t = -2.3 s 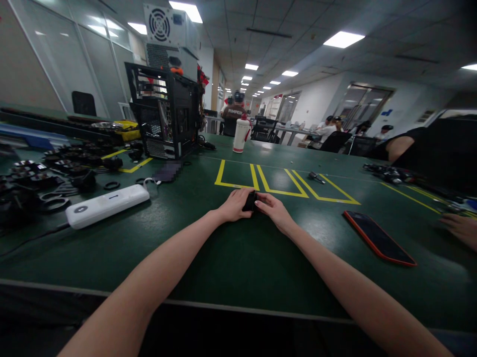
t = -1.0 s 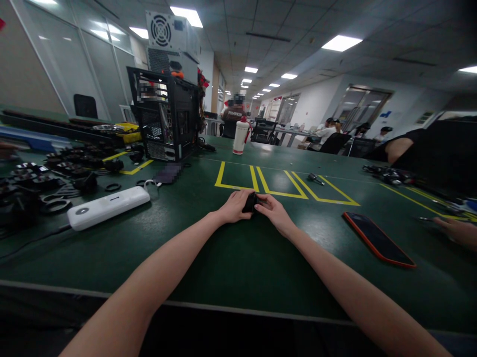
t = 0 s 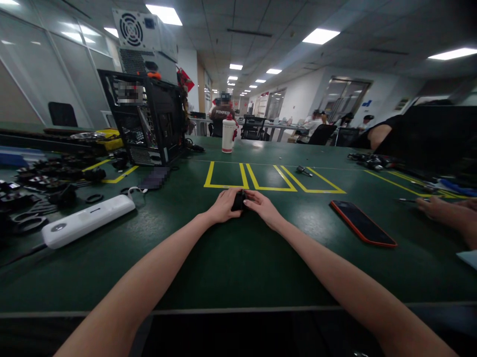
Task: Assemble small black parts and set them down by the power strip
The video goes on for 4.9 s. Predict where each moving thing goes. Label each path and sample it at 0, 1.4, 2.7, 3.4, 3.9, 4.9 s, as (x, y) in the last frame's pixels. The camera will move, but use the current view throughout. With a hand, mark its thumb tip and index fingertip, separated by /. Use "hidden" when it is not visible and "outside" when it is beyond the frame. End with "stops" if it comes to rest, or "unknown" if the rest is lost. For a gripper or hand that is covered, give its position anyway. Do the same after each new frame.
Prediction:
black plastic ring: (243, 200) (244, 201) (251, 206) (252, 205) (253, 205) hidden
left hand: (241, 212)/(244, 191) (241, 212)/(244, 191) (238, 205)/(232, 179) (241, 205)/(243, 184) (243, 205)/(243, 188) unknown
right hand: (246, 202)/(244, 193) (247, 205)/(248, 196) (249, 216)/(249, 199) (249, 210)/(249, 198) (250, 211)/(250, 198) unknown

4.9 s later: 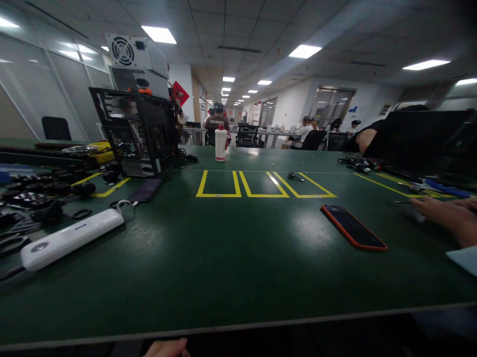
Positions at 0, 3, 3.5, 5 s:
round black plastic housing: hidden (79, 269) (133, 267) (227, 204)

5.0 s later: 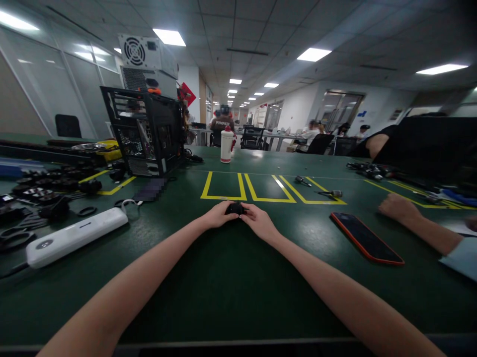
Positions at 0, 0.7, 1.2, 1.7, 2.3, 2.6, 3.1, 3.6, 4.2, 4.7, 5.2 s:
left hand: (237, 216)/(238, 206) (243, 222)/(241, 199) (241, 226)/(242, 203) stops

